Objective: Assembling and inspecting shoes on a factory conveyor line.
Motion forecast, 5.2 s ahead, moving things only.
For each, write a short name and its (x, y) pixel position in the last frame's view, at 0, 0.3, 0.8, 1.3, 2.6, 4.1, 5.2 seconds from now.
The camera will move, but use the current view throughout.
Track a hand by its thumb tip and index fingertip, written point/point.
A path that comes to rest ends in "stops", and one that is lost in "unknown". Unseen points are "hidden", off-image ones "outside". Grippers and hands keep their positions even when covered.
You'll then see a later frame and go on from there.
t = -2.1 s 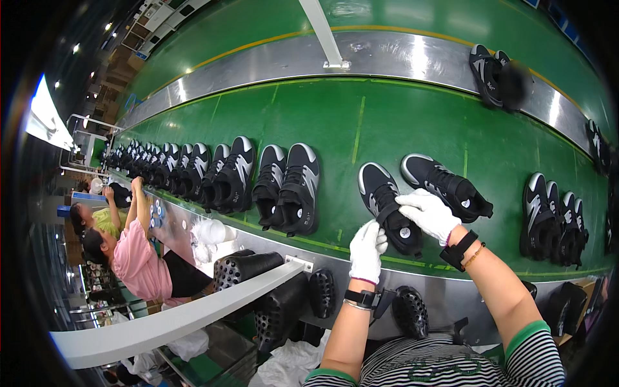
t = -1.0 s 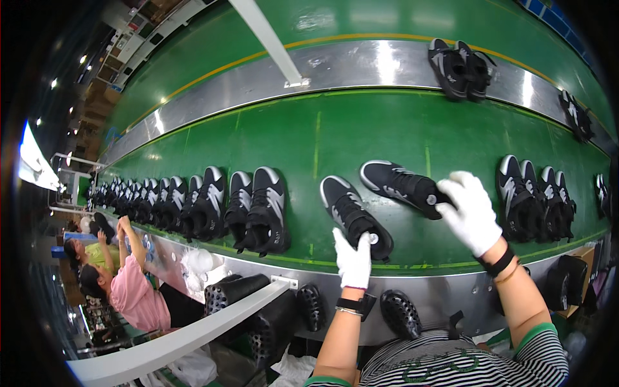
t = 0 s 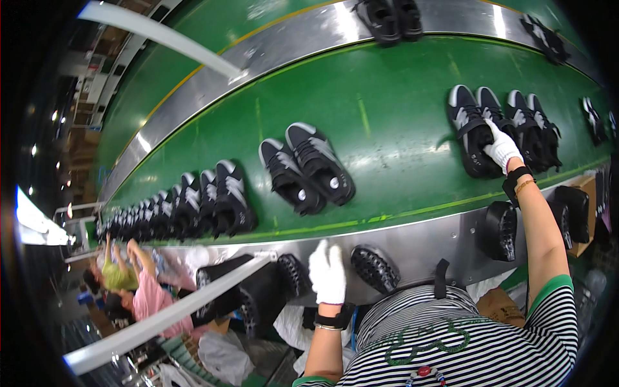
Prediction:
black and grey sneaker: (470, 131) (391, 169) (368, 183) (368, 183) (360, 169) (362, 178) (358, 176)
black and grey sneaker: (494, 121) (420, 147) (407, 165) stops
black perforated shoe insert: (375, 268) (374, 270) (382, 263) (386, 265) (420, 208) hidden hidden
left hand: (336, 249)/(324, 242) (368, 266)/(344, 260) (378, 258)/(358, 250) (381, 259)/(362, 249) (383, 185)/(369, 171) (340, 203)/(352, 202) (374, 197)/(347, 190)
right hand: (486, 148)/(485, 122) (414, 174)/(409, 154) (406, 287)/(396, 280) (410, 282)/(405, 275) (433, 220)/(436, 193) (377, 178)/(372, 171) (388, 194)/(386, 174)

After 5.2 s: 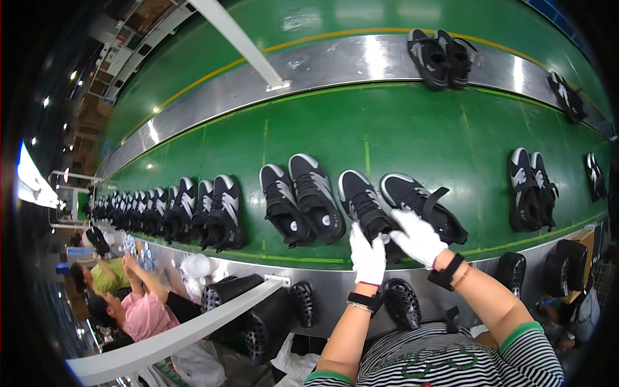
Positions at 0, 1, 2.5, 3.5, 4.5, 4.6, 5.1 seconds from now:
black and grey sneaker: (368, 211) (352, 206) stops
black and grey sneaker: (424, 207) (424, 207) (424, 207) (424, 207) (403, 197) (399, 197) (399, 206)
black perforated shoe insert: (514, 273) (510, 274) (447, 261) (426, 264) hidden hidden hidden
left hand: (379, 234)/(354, 222) (360, 231)/(336, 214) (437, 259)/(442, 259) (420, 276)/(420, 264) (416, 217)/(413, 209) (412, 220)/(410, 210) (410, 227)/(381, 212)
right hand: (394, 234)/(394, 214) (507, 304)/(507, 293) (515, 299)/(514, 290) (435, 290)/(446, 259) (423, 226)/(423, 215) (418, 227)/(419, 216) (418, 221)/(417, 207)

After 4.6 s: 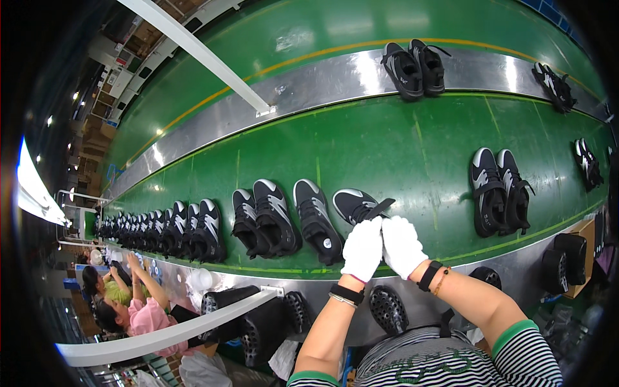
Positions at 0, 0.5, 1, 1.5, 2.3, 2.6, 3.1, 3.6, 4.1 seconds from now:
black perforated shoe insert: (389, 310) (389, 310) (389, 310) (389, 310) (402, 307) (399, 305) (405, 304) (442, 297) (524, 245)
left hand: (379, 232)/(377, 223) (382, 239)/(353, 226) (378, 243)/(376, 227) (369, 242)/(369, 226) (392, 295)/(372, 285) (395, 297)/(377, 288) (395, 296)/(383, 290) (420, 279)/(422, 273) (485, 218)/(484, 201)
right hand: (385, 239)/(385, 228) (388, 233)/(388, 220) (395, 207)/(393, 205) (388, 224)/(390, 226) (427, 328)/(423, 318) (415, 327)/(413, 319) (420, 325)/(419, 312) (445, 322)/(452, 287) (522, 257)/(530, 237)

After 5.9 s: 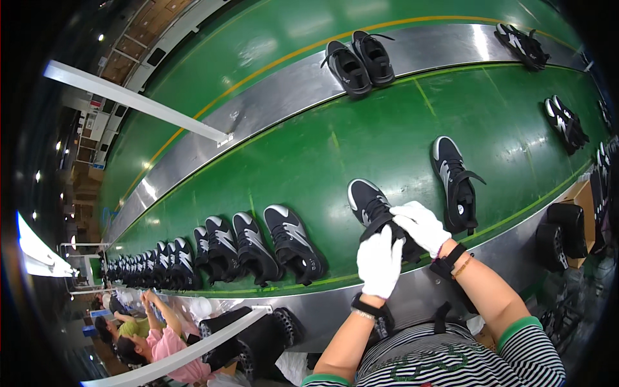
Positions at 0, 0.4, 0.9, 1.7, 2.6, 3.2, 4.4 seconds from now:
black and grey sneaker: (381, 217) (382, 220) (377, 216) (384, 214) (386, 215) (380, 222) (360, 223)
left hand: (387, 242)/(379, 226) (374, 245)/(375, 242) (392, 244)/(364, 230) (385, 246)/(373, 235) (373, 252)/(371, 254) (376, 253)/(368, 247) (405, 296)/(379, 283)
right hand: (399, 220)/(393, 212) (397, 220)/(393, 213) (404, 235)/(401, 225) (421, 239)/(422, 216) (413, 218)/(409, 210) (400, 231)/(402, 220) (517, 297)/(517, 285)

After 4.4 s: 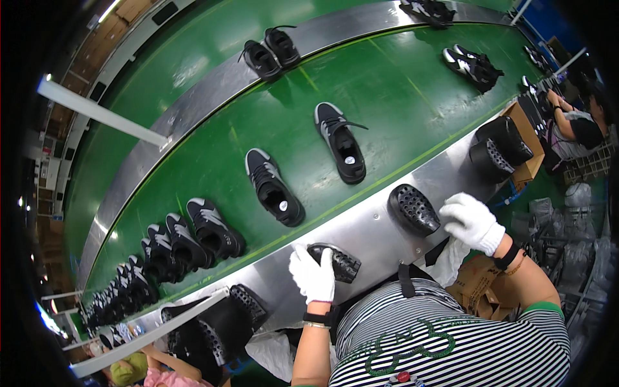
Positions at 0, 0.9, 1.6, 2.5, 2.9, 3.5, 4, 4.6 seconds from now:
black and grey sneaker: (274, 187) (274, 187) (274, 187) (274, 187) (274, 187) (274, 187) (246, 192) (253, 200)
black and grey sneaker: (339, 142) (339, 142) (335, 137) (316, 157) (309, 171) (305, 172) (278, 182) (276, 185)
black and grey sneaker: (261, 60) (261, 60) (261, 60) (261, 60) (261, 60) (261, 60) (271, 60) (337, 132)
black and grey sneaker: (282, 47) (282, 47) (282, 47) (282, 47) (282, 47) (282, 47) (291, 45) (366, 117)
black perforated shoe insert: (416, 209) (422, 197) (387, 176) hidden hidden hidden hidden hidden
left hand: (330, 252)/(302, 244) (411, 210)/(402, 197) (348, 151)/(344, 146) (322, 175)/(318, 165) (316, 192)/(308, 178) (308, 195)/(300, 181) (279, 212)/(269, 198) (314, 202)/(310, 189)
right hand: (450, 225)/(444, 212) (436, 232)/(438, 226) (398, 183)/(397, 168) (329, 180)/(340, 162) (328, 177)/(332, 170) (324, 183)/(329, 185) (292, 67)/(283, 46) (365, 158)/(367, 147)

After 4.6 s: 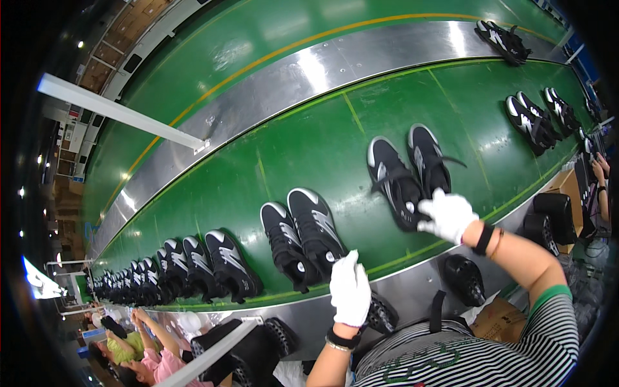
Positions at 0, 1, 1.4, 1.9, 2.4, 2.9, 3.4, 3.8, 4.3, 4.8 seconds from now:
black and grey sneaker: (396, 183) (403, 219) (403, 219) (403, 219) (403, 219) (395, 211) (384, 208) stops
black and grey sneaker: (429, 166) (435, 191) stops
black perforated shoe insert: (380, 313) (377, 305) (365, 303) (366, 310) (397, 313) (448, 268) hidden hidden hidden hidden
left hand: (359, 267)/(357, 253) (368, 300)/(354, 294) (358, 301)/(349, 296) (353, 307)/(348, 300) (378, 304)/(379, 297) (405, 230)/(401, 210) (399, 227)/(393, 215) (401, 235)/(380, 228) (394, 230)/(375, 221) (402, 235)/(388, 221)
right hand: (421, 225)/(426, 209) (397, 319)/(389, 310) (377, 321)/(375, 312) (384, 329)/(382, 324) (409, 331)/(407, 296) (450, 276)/(457, 247) (405, 242)/(414, 214) (408, 234)/(414, 217) (410, 220)/(412, 208) (406, 215)/(399, 205)

